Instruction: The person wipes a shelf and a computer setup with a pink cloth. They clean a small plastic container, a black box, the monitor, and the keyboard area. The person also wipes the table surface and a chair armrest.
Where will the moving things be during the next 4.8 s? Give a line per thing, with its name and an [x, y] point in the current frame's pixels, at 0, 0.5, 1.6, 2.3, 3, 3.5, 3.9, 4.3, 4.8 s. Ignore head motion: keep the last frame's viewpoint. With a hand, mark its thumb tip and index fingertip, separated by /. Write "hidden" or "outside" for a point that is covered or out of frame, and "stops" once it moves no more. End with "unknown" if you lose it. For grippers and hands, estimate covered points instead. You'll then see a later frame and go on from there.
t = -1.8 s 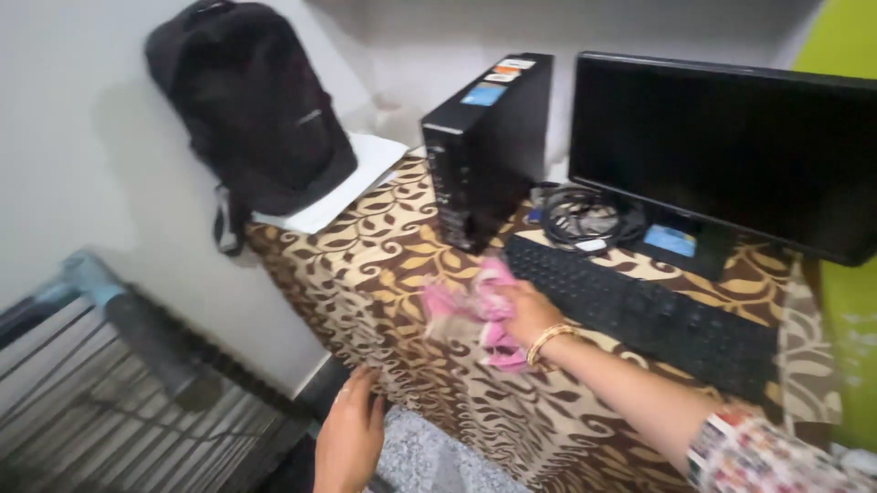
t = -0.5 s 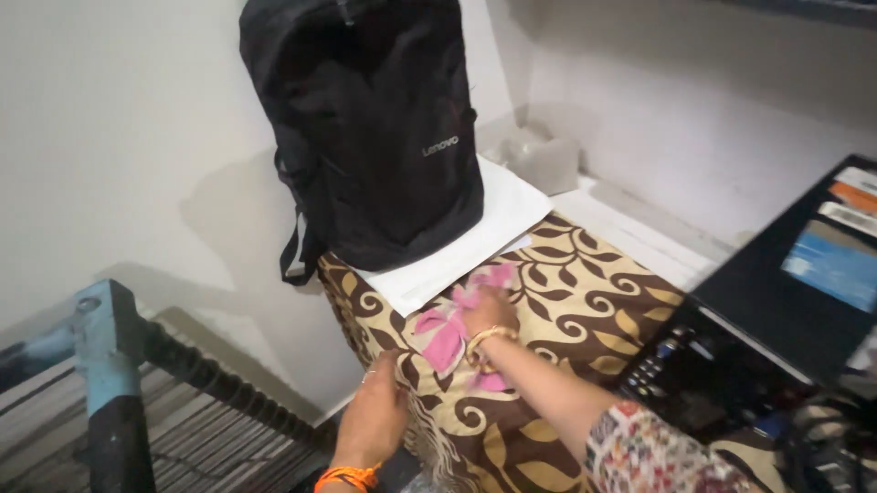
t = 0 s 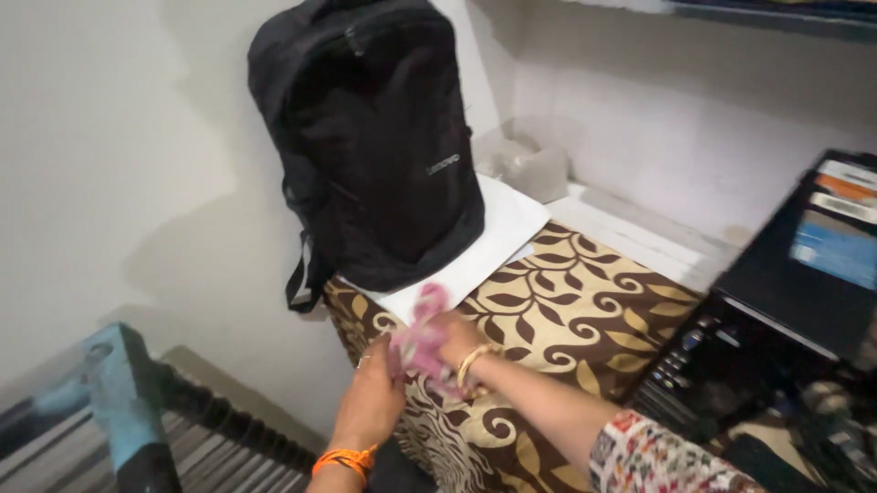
pink and cream cloth: [422, 345] [419, 376] [407, 377] [790, 337] outside [802, 490] [836, 353] [766, 437] [819, 354]
left hand: [399, 381]/[385, 335] [364, 343]/[371, 318] [303, 330]/[302, 324] [600, 322]/[583, 284] outside/[865, 303] outside/[872, 311] outside outside/[875, 310] [855, 311]/[755, 272]
right hand: [429, 332]/[423, 329] [402, 364]/[414, 301] [497, 355]/[500, 330] [713, 410]/[712, 321] [826, 422]/[844, 360] [811, 412]/[820, 373] [823, 323]/[794, 284] [812, 381]/[760, 337] [807, 345]/[817, 288]

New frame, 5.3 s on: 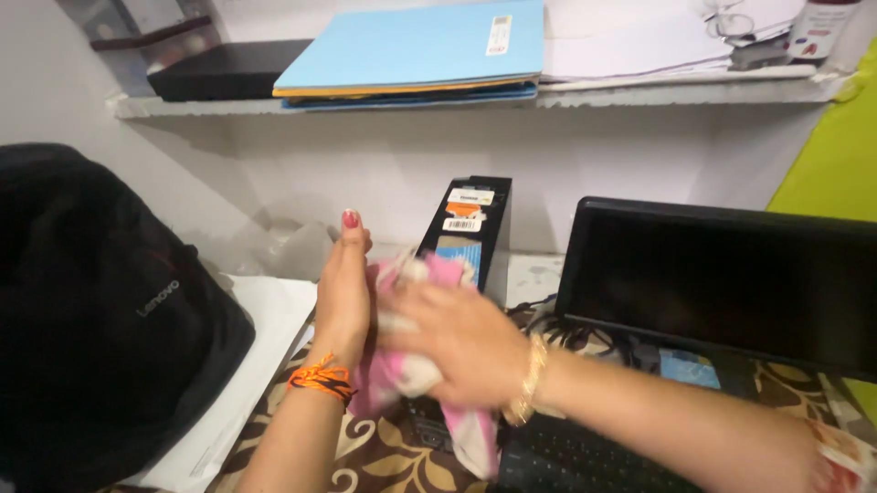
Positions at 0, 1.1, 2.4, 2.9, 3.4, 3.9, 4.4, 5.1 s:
pink and cream cloth: [418, 349] [455, 199] [449, 204] [458, 219] [450, 196] [465, 364] [448, 217] [472, 286]
left hand: [347, 222]/[367, 239] [436, 229]/[395, 238] [430, 210]/[389, 214] [455, 221]/[407, 219] [455, 225]/[390, 219] [337, 211]/[353, 225] [440, 215]/[385, 221] [443, 218]/[401, 224]
right hand: [417, 382]/[390, 347] [424, 227]/[439, 189] [430, 234]/[430, 200] [460, 254]/[447, 222] [440, 228]/[437, 190] [495, 385]/[463, 360] [437, 233]/[450, 197] [460, 323]/[483, 276]

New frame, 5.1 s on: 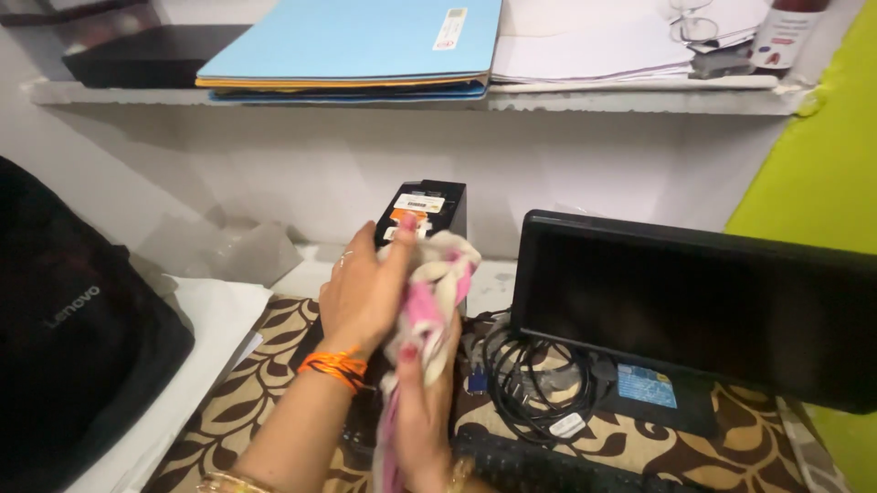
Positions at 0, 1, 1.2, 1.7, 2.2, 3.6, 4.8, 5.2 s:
pink and cream cloth: [430, 304] [351, 349] [330, 367] [426, 230] [434, 214] outside outside outside
left hand: [405, 226]/[366, 229] [196, 227]/[225, 207] [163, 220]/[210, 211] [397, 228]/[369, 224] [434, 242]/[388, 227] outside outside outside
right hand: [412, 346]/[445, 292] [289, 335]/[314, 329] [305, 373]/[285, 329] [409, 261]/[415, 217] [429, 205]/[436, 183] outside [17, 401]/[24, 375] outside

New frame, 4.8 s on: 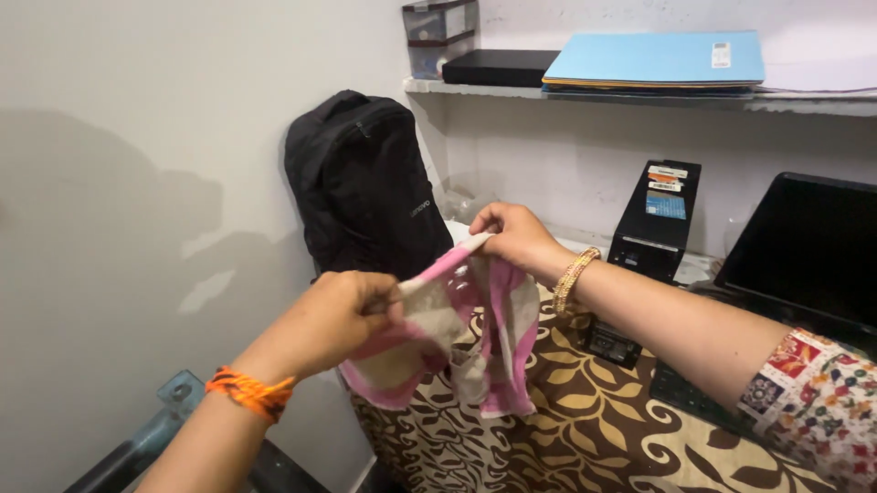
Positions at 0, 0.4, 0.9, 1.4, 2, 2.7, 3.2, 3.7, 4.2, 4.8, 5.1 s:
pink and cream cloth: [445, 326] [412, 329] [388, 360] [453, 406] [383, 355] [298, 371] [287, 474] [303, 444] [304, 457] outside outside
left hand: [380, 318]/[387, 308] [372, 236]/[352, 212] [362, 297]/[350, 209] [402, 331]/[422, 314] [378, 265]/[354, 255] [188, 382]/[208, 352] [290, 428]/[285, 421] [294, 463]/[277, 441] [296, 464]/[281, 454] [361, 367]/[350, 326] [436, 343]/[430, 293]
right hand: [472, 245]/[473, 234] [426, 301]/[441, 284] [421, 337]/[397, 317] [436, 295]/[433, 291] [376, 313]/[359, 271] [359, 346]/[366, 329] [309, 439]/[312, 408] [309, 445]/[304, 403] [305, 435]/[313, 396] [374, 364]/[362, 331] [457, 339]/[443, 297]

